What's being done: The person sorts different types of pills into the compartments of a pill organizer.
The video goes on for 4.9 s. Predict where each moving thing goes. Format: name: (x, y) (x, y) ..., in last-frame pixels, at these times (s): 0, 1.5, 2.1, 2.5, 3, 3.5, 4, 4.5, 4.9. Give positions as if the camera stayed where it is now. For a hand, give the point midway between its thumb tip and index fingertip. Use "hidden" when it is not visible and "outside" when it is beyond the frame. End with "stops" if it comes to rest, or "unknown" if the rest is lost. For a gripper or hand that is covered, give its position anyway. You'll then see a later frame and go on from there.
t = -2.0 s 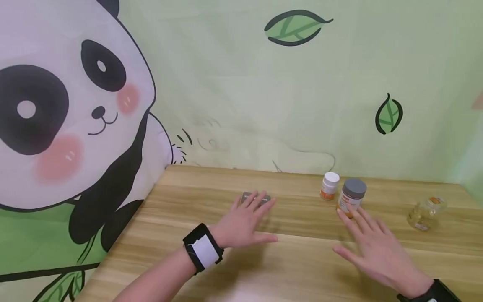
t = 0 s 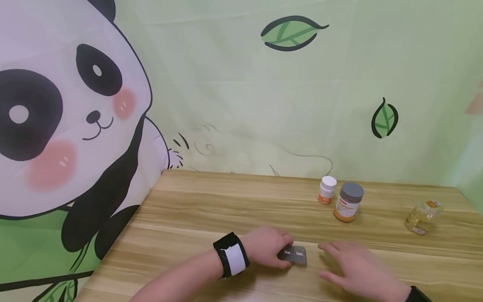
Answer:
gray pill bottle with orange and white label: (348, 206) (348, 206) (348, 206) (348, 206) (348, 206) (347, 206) (347, 210) (348, 239) (341, 270)
gray bottle cap with orange inside: (352, 192) (352, 192) (352, 192) (352, 192) (352, 192) (351, 192) (352, 196) (354, 225) (348, 257)
left hand: (282, 247) (286, 250) (286, 250) (286, 250) (282, 227) (279, 223) (278, 226) (280, 239) (282, 255)
right hand: (309, 251) (295, 243) (296, 230) (298, 229) (331, 206) (341, 188) (337, 192) (335, 219) (328, 247)

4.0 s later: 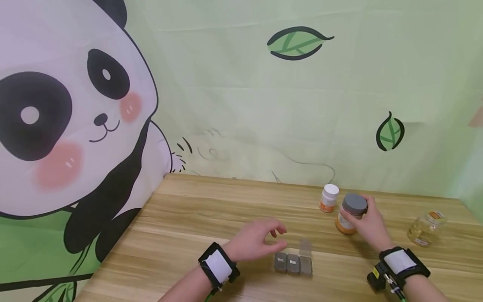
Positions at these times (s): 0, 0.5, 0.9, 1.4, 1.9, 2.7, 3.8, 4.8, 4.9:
gray pill bottle with orange and white label: (349, 218) (351, 247) (344, 279) (318, 292) (310, 294) stops
gray bottle cap with orange inside: (355, 204) (357, 233) (351, 265) (322, 285) (314, 285) stops
left hand: (280, 232) (282, 246) (284, 262) (299, 278) (306, 284) stops
right hand: (339, 200) (338, 227) (331, 255) (307, 276) (299, 280) (294, 275) (302, 268) (318, 263) (320, 266)

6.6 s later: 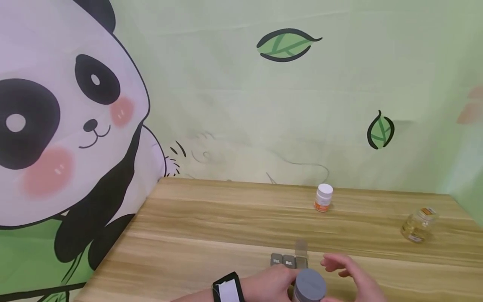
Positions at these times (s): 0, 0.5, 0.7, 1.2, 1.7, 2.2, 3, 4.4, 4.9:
gray bottle cap with orange inside: (310, 284) (311, 285) (308, 285) (310, 285) (313, 285) (314, 287) (342, 259) (351, 268) (359, 276)
right hand: (312, 265) (293, 272) (293, 276) (292, 274) (293, 279) (292, 281) (322, 251) (335, 261) (342, 266)

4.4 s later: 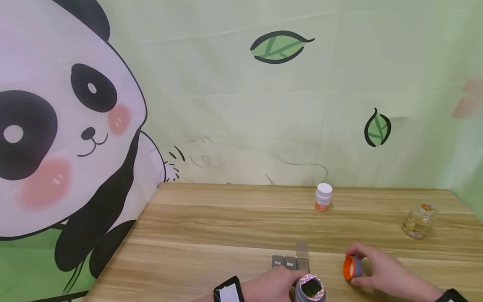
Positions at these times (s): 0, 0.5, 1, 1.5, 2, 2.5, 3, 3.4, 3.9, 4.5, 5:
gray pill bottle with orange and white label: (309, 293) (310, 293) (309, 290) (309, 289) (310, 289) (311, 289) (338, 269) (331, 259) (324, 258) (321, 259) (319, 259)
gray bottle cap with orange inside: (352, 268) (361, 275) (362, 276) (361, 281) stops
left hand: (304, 288) (304, 288) (301, 286) (284, 253) (284, 256) stops
right hand: (336, 260) (344, 266) (341, 265) (309, 273) (295, 278) (296, 280) (317, 257) (309, 251) (305, 249) stops

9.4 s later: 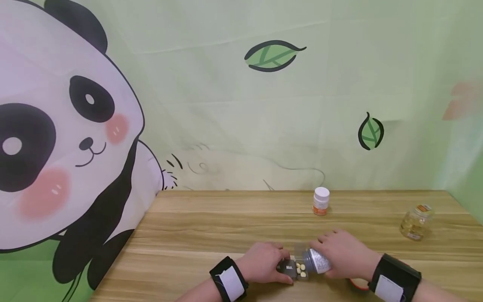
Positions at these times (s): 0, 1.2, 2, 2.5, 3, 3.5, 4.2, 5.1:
gray pill bottle with orange and white label: (319, 261) (313, 288) (309, 291) (308, 289) (308, 289) (308, 289) (308, 291) (307, 293)
gray bottle cap with orange inside: (359, 284) (359, 284) (359, 284) (359, 284) (359, 281) (358, 280) (332, 264) (310, 284)
left hand: (284, 262) (283, 263) (283, 262) (288, 258) (304, 275) (302, 283) (304, 286) (298, 286)
right hand: (308, 253) (299, 276) (294, 280) (321, 276) (333, 264) (339, 272) (317, 253) (303, 273)

